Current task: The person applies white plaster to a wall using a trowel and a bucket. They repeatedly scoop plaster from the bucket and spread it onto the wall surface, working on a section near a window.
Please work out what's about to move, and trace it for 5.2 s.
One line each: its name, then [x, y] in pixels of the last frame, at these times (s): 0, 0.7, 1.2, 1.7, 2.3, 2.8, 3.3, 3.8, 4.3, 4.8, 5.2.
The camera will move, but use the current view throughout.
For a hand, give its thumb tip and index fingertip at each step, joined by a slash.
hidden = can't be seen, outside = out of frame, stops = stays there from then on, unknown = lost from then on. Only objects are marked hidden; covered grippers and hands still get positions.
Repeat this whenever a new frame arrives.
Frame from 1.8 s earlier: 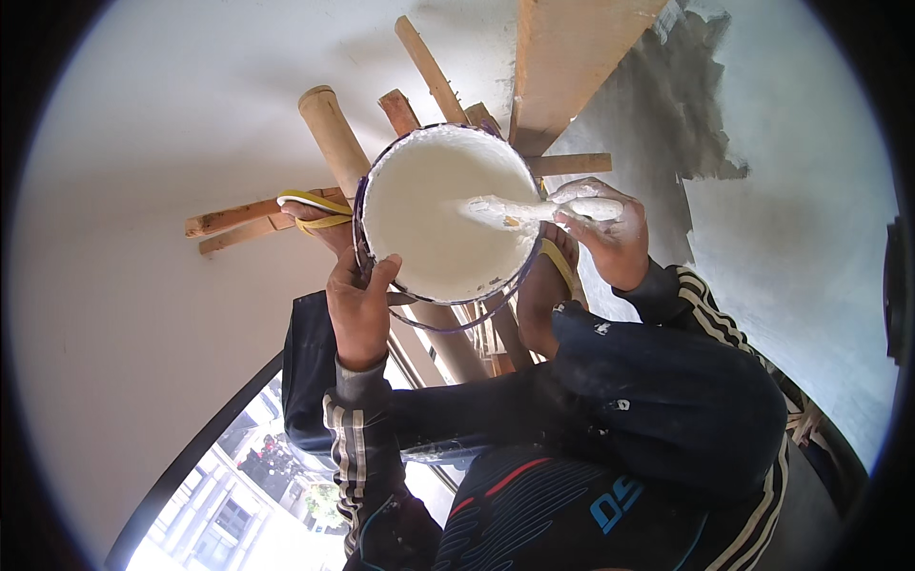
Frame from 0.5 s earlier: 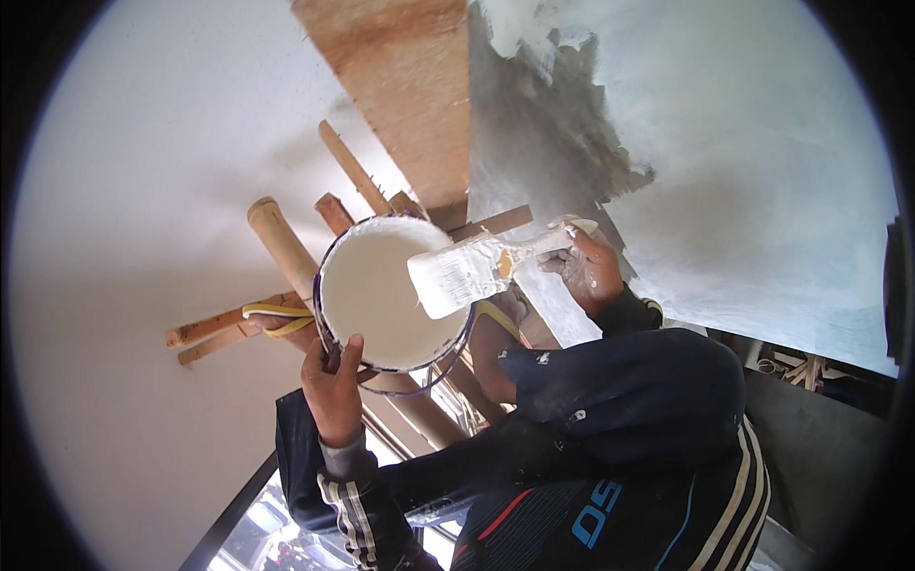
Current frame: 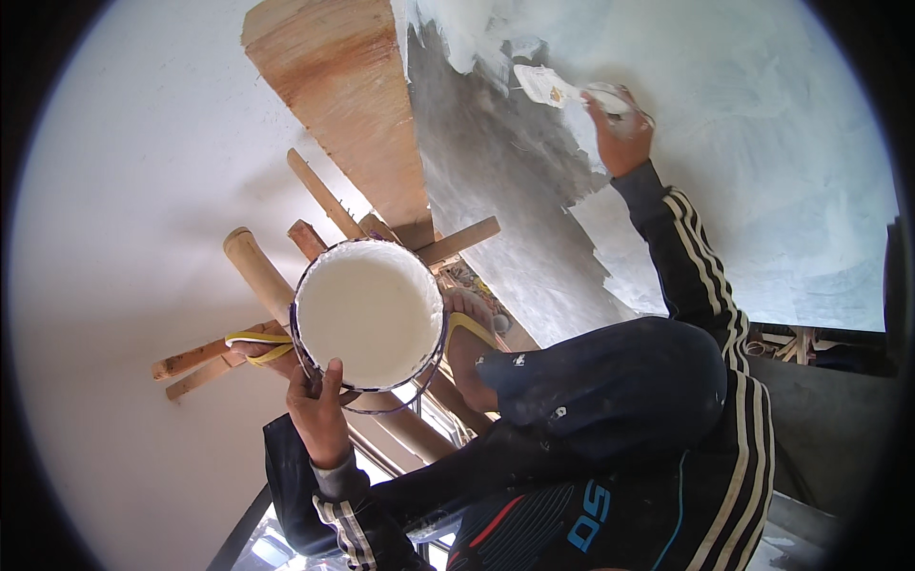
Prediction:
plaster-covered brush: [569, 93] [526, 141] [515, 144] [540, 84] [515, 124] [511, 152] [542, 23] [529, 62] [547, 42] [560, 55] [507, 133]
left hand: [335, 362]/[328, 355] [333, 365]/[328, 360] [333, 369]/[333, 371] [331, 368]/[334, 373] [328, 382]/[327, 370] [316, 385]/[321, 371] [301, 389]/[310, 375] [307, 387]/[324, 372] [306, 387]/[322, 371] [307, 390]/[326, 382] [310, 395]/[317, 384]
right hand: [591, 98]/[597, 84] [521, 151]/[525, 136] [508, 145]/[511, 133] [533, 84]/[538, 66] [511, 152]/[492, 143] [504, 174]/[495, 163] [518, 31]/[526, 5] [509, 77]/[516, 58] [538, 43]/[542, 25] [551, 60]/[545, 40] [503, 154]/[488, 142]

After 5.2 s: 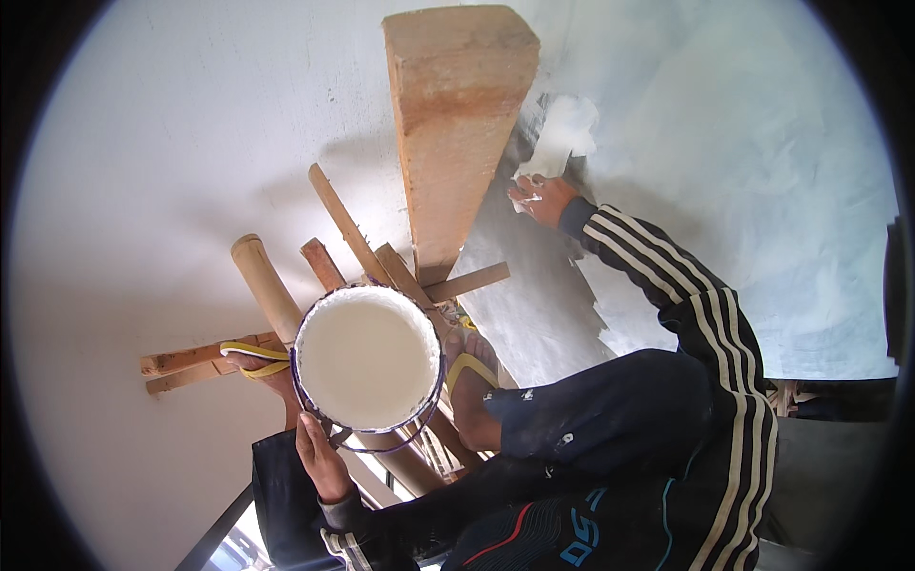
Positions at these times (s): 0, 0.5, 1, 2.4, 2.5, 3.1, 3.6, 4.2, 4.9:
purple bucket of white plaster: [367, 358] [366, 356] [369, 358] [353, 364] [353, 363] [355, 364] [346, 370] [360, 366] [365, 364]
plaster-covered brush: [529, 183] [545, 66] [543, 91] [523, 54] [508, 82] [471, 130] [520, 83] [603, 106] [539, 102]
left hand: [305, 419]/[312, 409] [300, 417]/[314, 401] [309, 419]/[324, 414] [298, 435]/[284, 417] [299, 436]/[281, 419] [308, 432]/[285, 414] [285, 433]/[284, 418] [306, 438]/[288, 416] [306, 432]/[297, 416]
right hand: [522, 204]/[510, 190] [541, 71]/[541, 51] [521, 95]/[531, 77] [502, 76]/[501, 47] [495, 86]/[485, 61] [464, 146]/[456, 129] [509, 91]/[510, 71] [581, 116]/[578, 99] [487, 178]/[477, 171]

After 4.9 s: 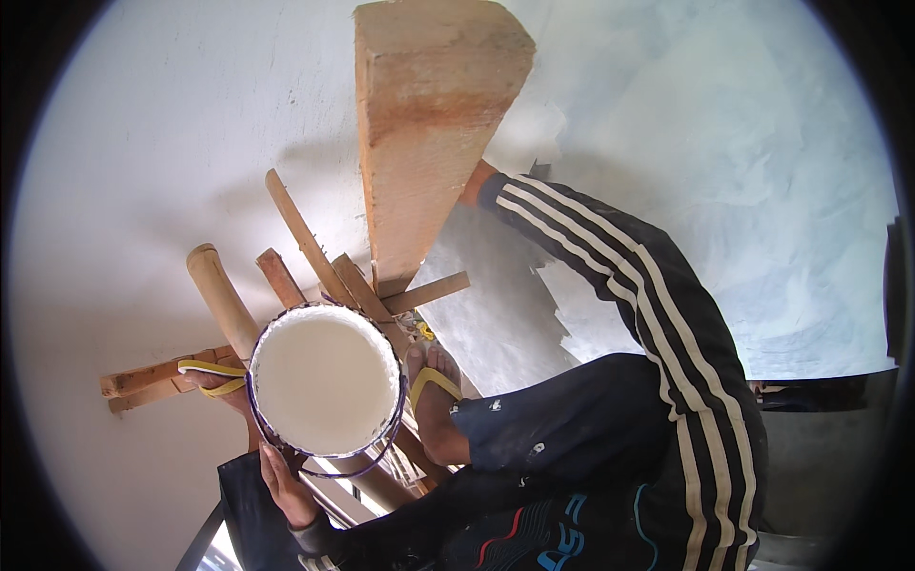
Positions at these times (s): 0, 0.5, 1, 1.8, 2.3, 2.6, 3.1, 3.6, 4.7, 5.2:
purple bucket of white plaster: [325, 381] [314, 387] [306, 383] [312, 383] [315, 374] stops
plaster-covered brush: [502, 108] [460, 108] [470, 220] [531, 199] [502, 231] [558, 180] [559, 170] [522, 201] [506, 230] [509, 206]
left hand: [270, 455]/[260, 437] [260, 460]/[254, 440] [243, 449]/[249, 429] [272, 460]/[244, 442] [258, 446]/[255, 430] [263, 448]/[251, 429] [258, 450]/[250, 433] [262, 454]/[256, 436] [266, 458]/[255, 439] [272, 449]/[259, 432]
right hand: [445, 185]/[435, 178] [457, 118]/[447, 95] [450, 250]/[441, 242] [523, 227]/[511, 208] [489, 250]/[480, 239] [547, 186]/[549, 166] [552, 180]/[561, 156] [502, 228]/[490, 213] [492, 263]/[477, 250] [502, 221]/[501, 203]

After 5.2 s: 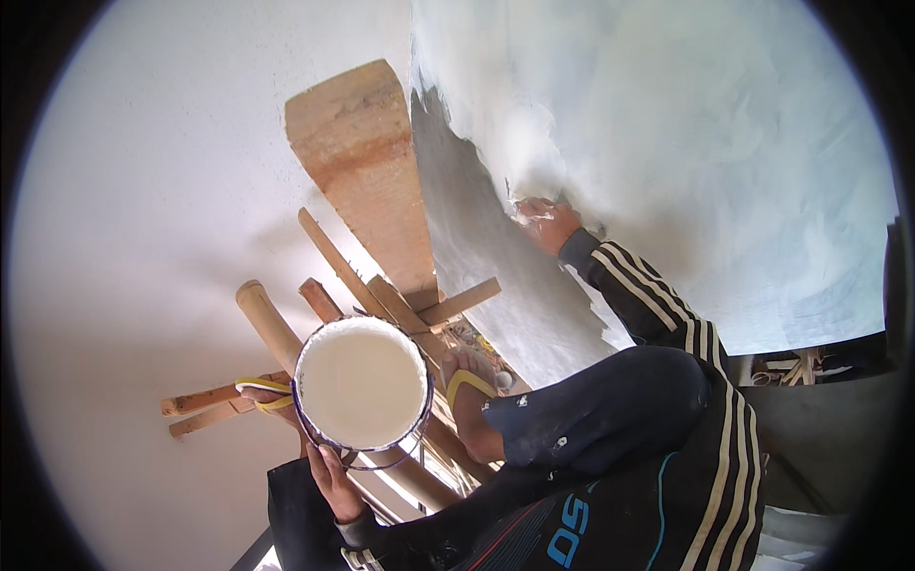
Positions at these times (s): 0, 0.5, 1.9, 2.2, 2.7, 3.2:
plaster-covered brush: [526, 210] [553, 228] [374, 378] [416, 348] [432, 350] [424, 362]
left hand: [319, 450]/[309, 437] [338, 438]/[337, 427] [349, 436]/[338, 424] [352, 437]/[341, 427] [347, 438]/[333, 421] [338, 443]/[326, 426]
right hand: [521, 225]/[517, 208] [548, 230]/[556, 211] [382, 389]/[367, 371] [428, 311]/[418, 305] [487, 314]/[472, 312] [494, 322]/[478, 325]

